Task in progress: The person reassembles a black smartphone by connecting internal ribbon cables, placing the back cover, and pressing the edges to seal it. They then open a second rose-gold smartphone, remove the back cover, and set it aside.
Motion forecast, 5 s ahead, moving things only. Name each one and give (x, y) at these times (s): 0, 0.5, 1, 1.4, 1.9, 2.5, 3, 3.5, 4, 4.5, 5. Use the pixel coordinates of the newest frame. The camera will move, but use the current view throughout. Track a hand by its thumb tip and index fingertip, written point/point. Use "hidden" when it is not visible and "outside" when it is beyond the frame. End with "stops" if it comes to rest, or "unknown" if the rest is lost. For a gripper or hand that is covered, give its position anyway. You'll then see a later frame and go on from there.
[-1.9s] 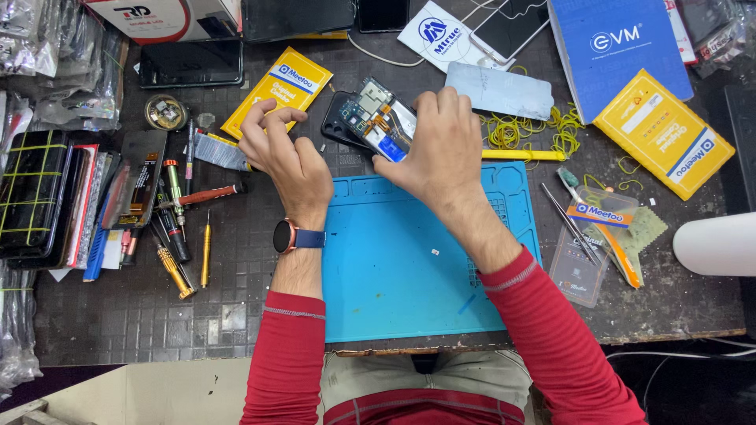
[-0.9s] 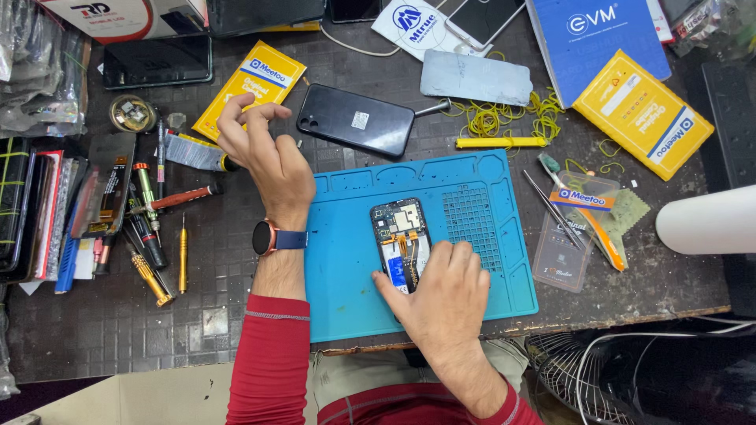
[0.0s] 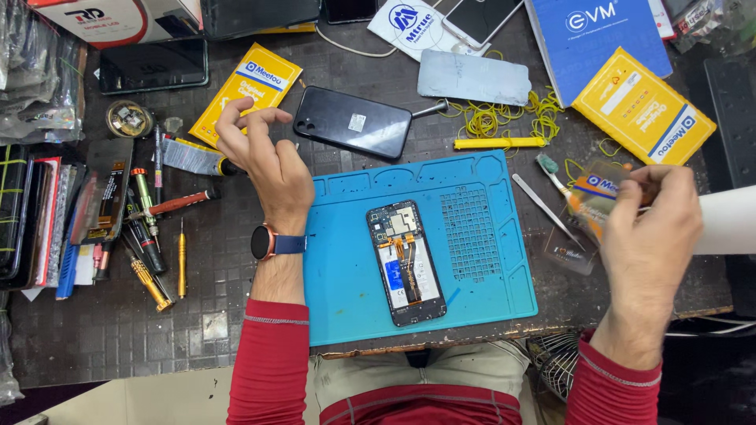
black phone back cover: (352, 123) (352, 123) (352, 123) (352, 123) (352, 123) (352, 123) (352, 123) (328, 119) (351, 118) (363, 125) (365, 124)
clear plastic Meetoo case: (587, 218) (581, 145) (565, 137) stops
small thin flex cable: hidden hidden hidden hidden hidden hidden hidden (411, 183) (427, 162) (423, 158) (420, 162)
left hand: (285, 148)/(287, 122) (291, 139)/(294, 116) (295, 136)/(303, 118) (297, 140)/(307, 121) (303, 142)/(313, 124) (303, 144)/(312, 123) (303, 146)/(315, 105) (340, 159)/(320, 109) (358, 160)/(300, 90) (358, 166)/(330, 108) (361, 170)/(330, 112)
right hand: (631, 192)/(637, 189) (593, 105)/(590, 106) (401, 245)/(392, 226) (409, 249)/(396, 237) (401, 243)/(394, 234) (402, 248)/(386, 234) (403, 239)/(396, 230) (421, 181)/(422, 173) (434, 162)/(436, 153) (435, 164)/(432, 144) (432, 167)/(430, 145)

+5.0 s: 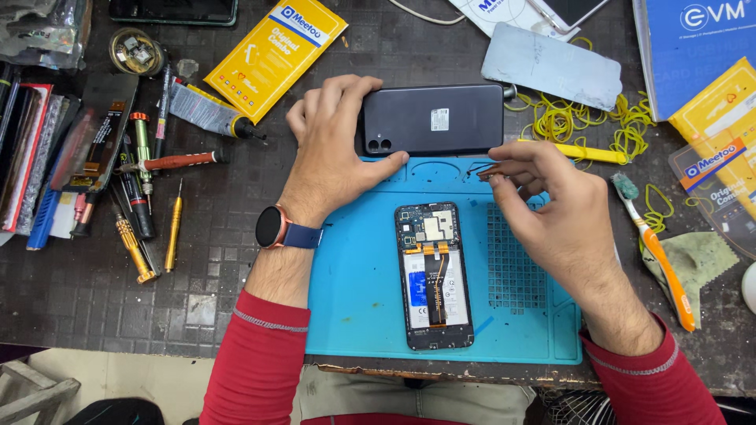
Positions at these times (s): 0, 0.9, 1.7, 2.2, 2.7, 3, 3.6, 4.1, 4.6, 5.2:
opened black smartphone with exposed battery: (433, 276) (433, 276) (433, 276) (437, 289) (458, 267) (448, 264) (446, 254) stops
small thin flex cable: (482, 170) (475, 192) (498, 172) (507, 165) (509, 163) (477, 193) hidden hidden (419, 282) (417, 279)
left hand: (402, 163)/(378, 86) (382, 126)/(373, 84) (382, 153)/(378, 97) (384, 312)/(476, 273) (450, 302)/(435, 243) (423, 266)/(436, 218) (406, 254)/(416, 218) (405, 266)/(416, 218) (405, 262)/(416, 216) (412, 269)/(420, 212)
right hand: (496, 179)/(500, 151) (485, 198)/(483, 181) (506, 176)/(506, 161) (515, 171)/(516, 155) (521, 167)/(524, 154) (488, 200)/(483, 179) (432, 286)/(422, 271) (450, 308)/(430, 291) (440, 297)/(430, 281) (437, 298)/(430, 274)

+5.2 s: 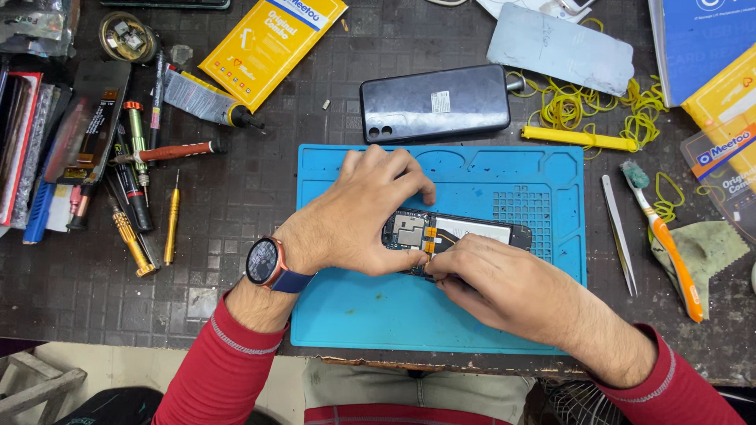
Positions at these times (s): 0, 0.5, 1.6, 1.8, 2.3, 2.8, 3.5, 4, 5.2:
right hand: (443, 290)/(435, 267) (442, 291)/(432, 266) (448, 304)/(436, 272) (446, 304)/(442, 273) (448, 294)/(447, 277) (446, 287)/(437, 270) (445, 283)/(434, 266) (455, 294)/(424, 266) (442, 289)/(427, 266)

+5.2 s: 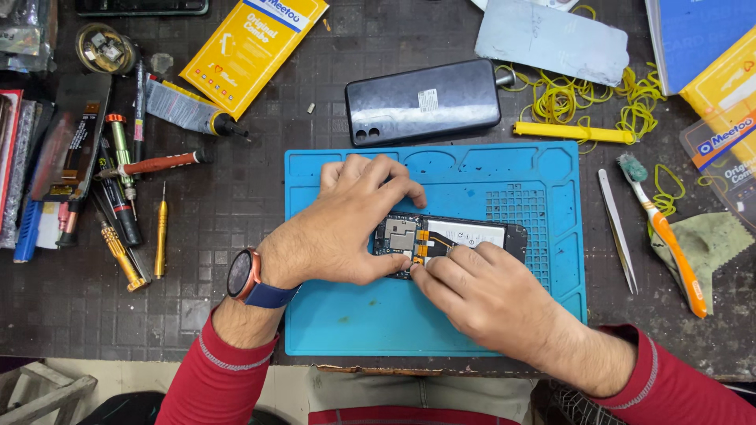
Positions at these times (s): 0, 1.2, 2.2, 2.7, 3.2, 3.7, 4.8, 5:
opened black smartphone with exposed battery: (449, 250) (450, 247) (448, 235) (453, 236) stops
left hand: (403, 265)/(420, 202) (399, 280)/(417, 201) (415, 253)/(403, 217) (434, 259)/(432, 224) (433, 260)/(429, 233) (433, 261)/(433, 231) (432, 263)/(431, 238) (432, 263)/(429, 239)
right hand: (434, 290)/(418, 267) (430, 281)/(417, 266) (462, 262)/(450, 235) (463, 261)/(462, 238) (464, 263)/(462, 238) unknown

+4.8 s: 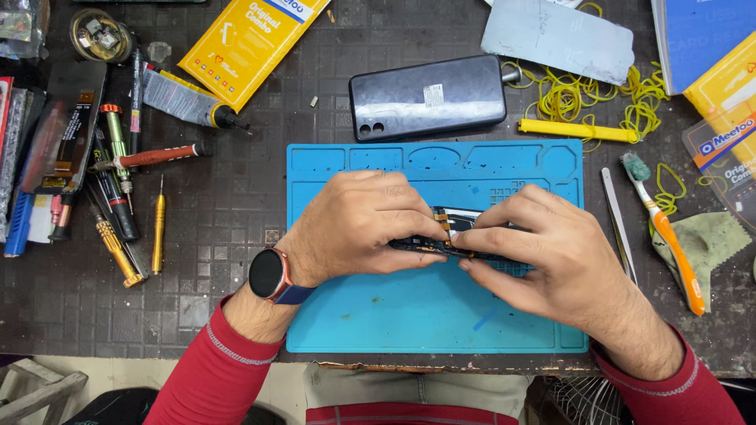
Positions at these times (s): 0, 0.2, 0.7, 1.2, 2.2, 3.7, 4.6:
left hand: (437, 261)/(437, 236) (437, 261)/(434, 237) (436, 261)/(435, 241) (439, 261)/(437, 236) (438, 265)/(438, 240) (435, 265)/(434, 243) (433, 267)/(425, 249)

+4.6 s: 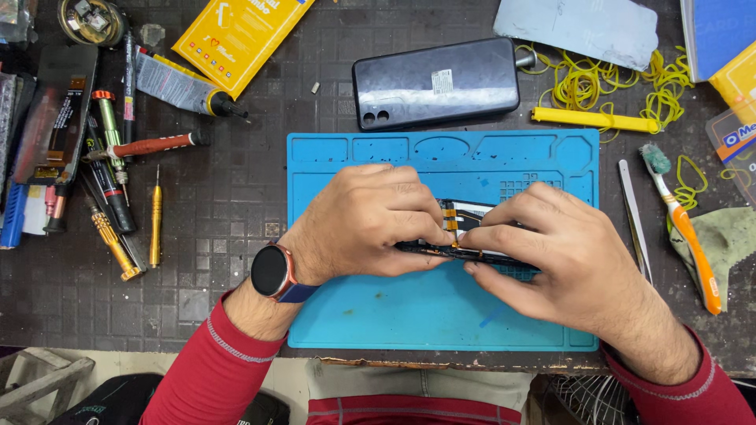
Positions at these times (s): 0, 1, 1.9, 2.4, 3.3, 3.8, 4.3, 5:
opened black smartphone with exposed battery: (467, 233) (467, 233) (466, 236) (467, 236) (469, 243) (470, 250) (464, 254) (461, 255)
left hand: (439, 261)/(431, 243) (444, 257)/(440, 235) (436, 267)/(437, 243) (428, 269)/(442, 240) (428, 275)/(458, 205) (427, 290)/(457, 217) (422, 298)/(454, 209) (392, 149)/(340, 34)
right hand: (477, 268)/(472, 242) (478, 266)/(473, 239) (473, 271)/(473, 244) (473, 285)/(472, 229) (520, 182)/(525, 171) (528, 173)/(534, 164) stops

